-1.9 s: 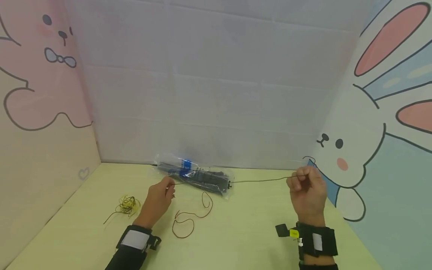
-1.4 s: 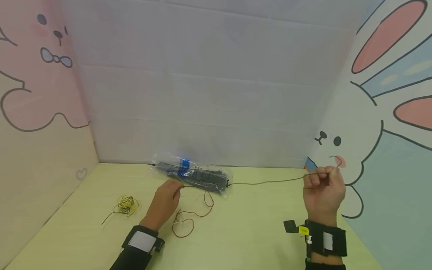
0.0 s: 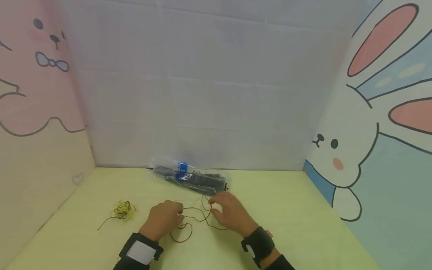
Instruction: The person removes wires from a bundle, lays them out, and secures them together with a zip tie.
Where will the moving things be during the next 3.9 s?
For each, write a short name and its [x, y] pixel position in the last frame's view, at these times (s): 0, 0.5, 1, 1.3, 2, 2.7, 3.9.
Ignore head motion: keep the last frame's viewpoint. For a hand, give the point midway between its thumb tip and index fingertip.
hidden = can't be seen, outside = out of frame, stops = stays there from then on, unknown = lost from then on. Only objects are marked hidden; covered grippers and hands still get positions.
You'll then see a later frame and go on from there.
dark brown wire: [205, 217] [203, 214] [205, 211] [203, 209] [217, 216] [221, 215] [217, 211]
red wire: [193, 218] [194, 218] [196, 218] [195, 218] [205, 218] [208, 217] [206, 202]
thin white wire: hidden hidden hidden hidden [229, 208] [234, 208] [216, 191]
yellow wire: [124, 210] [124, 210] [124, 210] [124, 210] [124, 210] [124, 210] [135, 208]
left hand: [179, 216] [181, 222] [182, 224] [180, 223] [176, 221] [174, 217] [132, 209]
right hand: [212, 205] [212, 222] [211, 219] [208, 218] [240, 221] [249, 217] [229, 206]

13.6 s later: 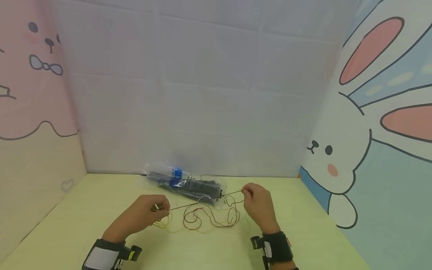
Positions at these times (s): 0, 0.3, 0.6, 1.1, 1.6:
black wire: [205, 201] [224, 194] [281, 186] [252, 193] hidden
olive green wire: [161, 218] [152, 208] [119, 214] [112, 219] [104, 225]
left hand: [168, 214] [150, 205] [120, 208] [129, 208] unknown
right hand: [242, 192] [261, 189] [286, 184] [257, 179] unknown

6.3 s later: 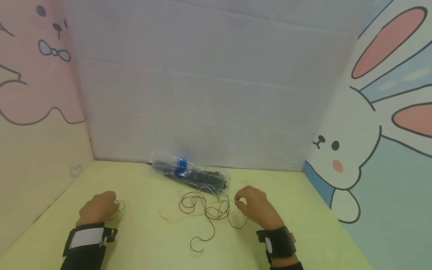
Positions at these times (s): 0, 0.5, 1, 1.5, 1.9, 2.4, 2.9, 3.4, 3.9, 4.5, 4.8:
olive green wire: [119, 207] [155, 201] [178, 223] [226, 210] [229, 229] [220, 214] [220, 216] [209, 248] stops
black zip tie: hidden hidden hidden hidden hidden hidden hidden hidden hidden [236, 193] [220, 208]
left hand: [115, 206] [152, 190] [187, 199] [194, 222] [189, 238] [175, 215] [178, 218] [180, 218] [181, 214] [192, 207] [209, 201]
right hand: [234, 203] [208, 205] [195, 201] [252, 201] [265, 219] [258, 211] [244, 203] [224, 188] [226, 187] [249, 201] [237, 219]

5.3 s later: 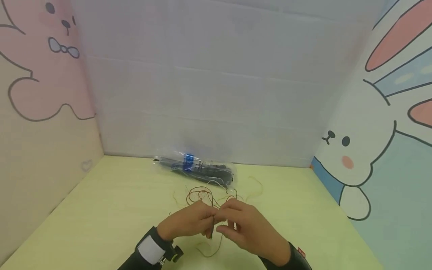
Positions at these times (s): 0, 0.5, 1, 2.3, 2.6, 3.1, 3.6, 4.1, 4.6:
black zip tie: [213, 225] [232, 228] [219, 228] [217, 219] [216, 217] [215, 222] stops
left hand: [219, 222] [213, 217] [201, 218] [211, 182] [210, 189] [210, 195] stops
right hand: [216, 223] [228, 234] [224, 250] [224, 242] [224, 239] [221, 240] [221, 241] [221, 242] [220, 238]

